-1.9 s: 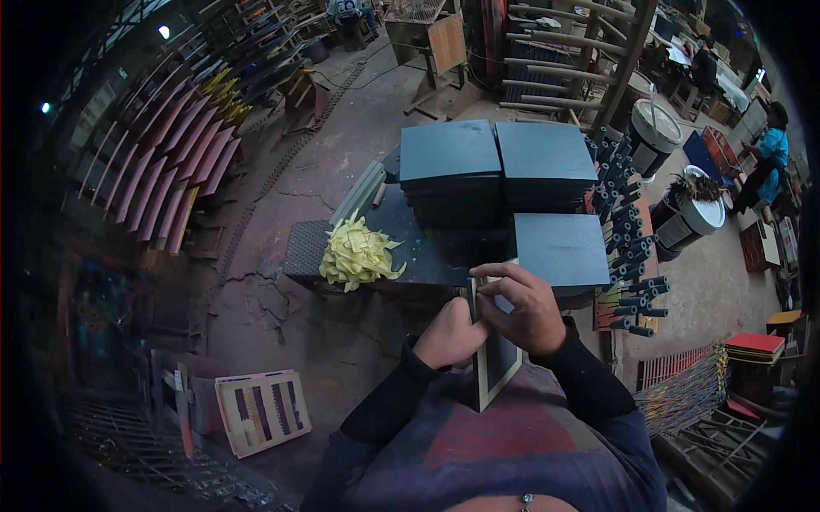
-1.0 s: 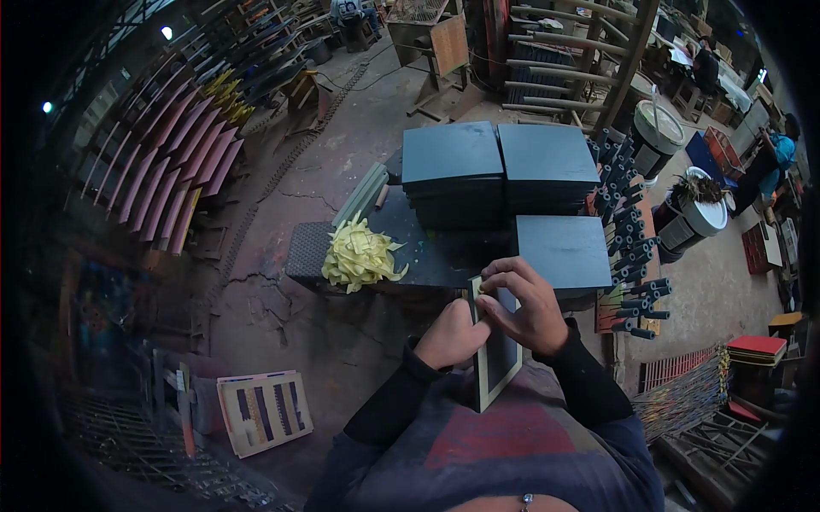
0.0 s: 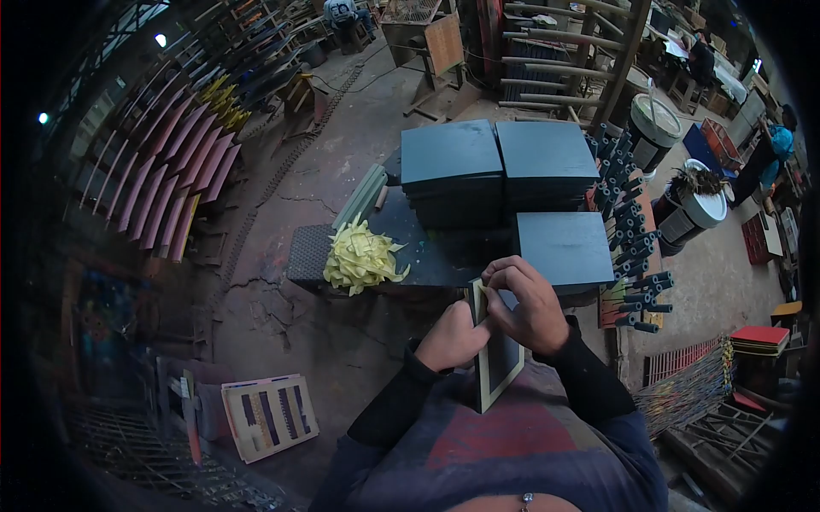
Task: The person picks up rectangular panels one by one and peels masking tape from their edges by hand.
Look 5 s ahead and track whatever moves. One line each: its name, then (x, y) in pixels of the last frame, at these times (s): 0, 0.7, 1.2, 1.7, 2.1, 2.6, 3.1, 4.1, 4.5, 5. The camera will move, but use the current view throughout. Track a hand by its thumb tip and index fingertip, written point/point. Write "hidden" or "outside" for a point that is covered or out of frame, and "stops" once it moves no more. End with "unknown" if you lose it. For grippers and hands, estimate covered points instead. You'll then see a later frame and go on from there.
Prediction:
dark gray rectangular panel: (498, 349) (500, 346) (501, 334) (510, 338) (508, 339) (511, 340) (507, 340) (501, 328) (498, 321) (497, 321)
long yellow masking tape strip: (480, 287) (483, 281) (499, 279) hidden hidden hidden hidden (499, 271) stops
left hand: (493, 319)/(489, 316) (496, 317)/(491, 316) (495, 314)/(493, 312) (506, 317)/(499, 323) (503, 318)/(499, 325) (504, 320)/(498, 324) (501, 316)/(493, 323) (496, 309)/(495, 304) (492, 305)/(491, 298) (488, 306)/(487, 302)
right hand: (495, 292)/(499, 287) (489, 288)/(497, 282) (512, 273)/(514, 275) (492, 295)/(491, 276) (485, 280)/(487, 274) (489, 281)/(493, 275) (487, 284)/(491, 275) (510, 269)/(512, 266) (500, 292)/(504, 238) (504, 271)/(504, 261)

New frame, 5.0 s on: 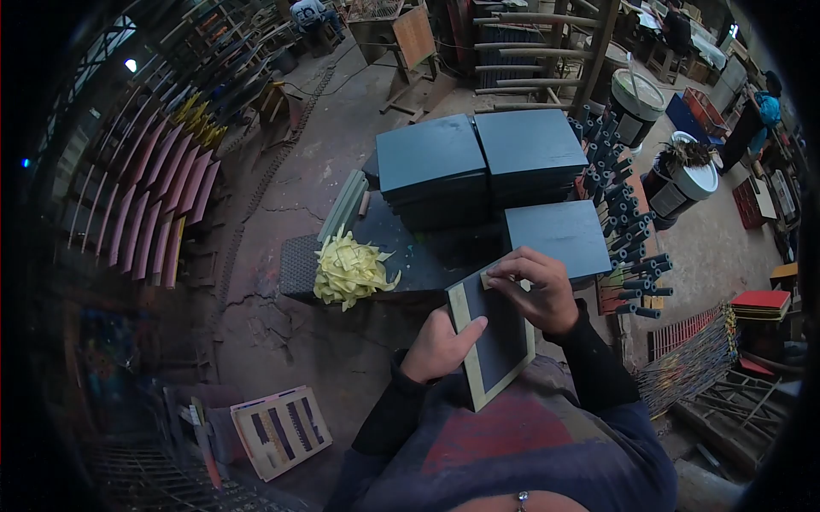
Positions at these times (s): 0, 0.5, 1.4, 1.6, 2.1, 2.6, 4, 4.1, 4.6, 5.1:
dark gray rectangular panel: (493, 333) (481, 326) (419, 338) (394, 346) (345, 380) (336, 380) (267, 347) (260, 348) (207, 369) (223, 408)
long yellow masking tape strip: (489, 278) (502, 267) (497, 271) (470, 274) (409, 300) (398, 303) (404, 322) (402, 325) (429, 308) (346, 257)
yellow masking tape strip: (505, 380) (490, 381) (433, 400) (414, 405) (374, 433) (374, 428) (323, 360) (313, 359) (250, 359) (263, 403)
left hand: (483, 319)/(482, 313) (462, 315)/(460, 298) (386, 323)/(383, 299) (360, 333)/(354, 308) (313, 372)/(306, 353) (301, 377)/(294, 360) (230, 364)/(219, 357) (222, 367)/(212, 360) (185, 392)/(175, 391) (204, 431)/(195, 430)
right hand: (497, 282)/(495, 272) (522, 268)/(522, 261) (543, 270)/(541, 265) (525, 271)/(523, 266) (464, 290)/(461, 288) (453, 299)/(450, 297) (503, 331)/(503, 330) (500, 334)/(500, 332) (449, 305)/(450, 302) (353, 259)/(351, 253)

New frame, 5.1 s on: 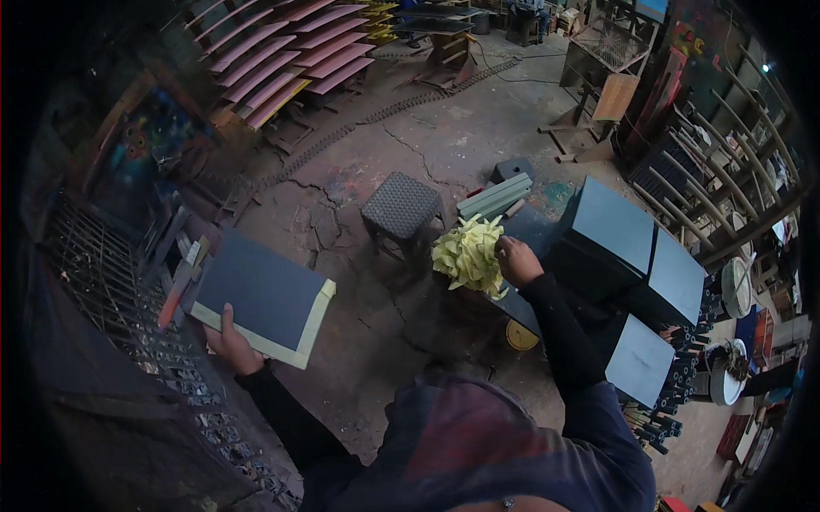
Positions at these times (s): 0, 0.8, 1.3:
dark gray rectangular panel: (264, 296) (330, 244) (308, 233)
yellow masking tape strip: (315, 321) (395, 285) (394, 254)
left hand: (225, 306)/(211, 296) (284, 241)/(279, 222) (267, 239)/(261, 224)
right hand: (499, 255)/(500, 249) (412, 303)/(419, 262) (424, 298)/(418, 302)

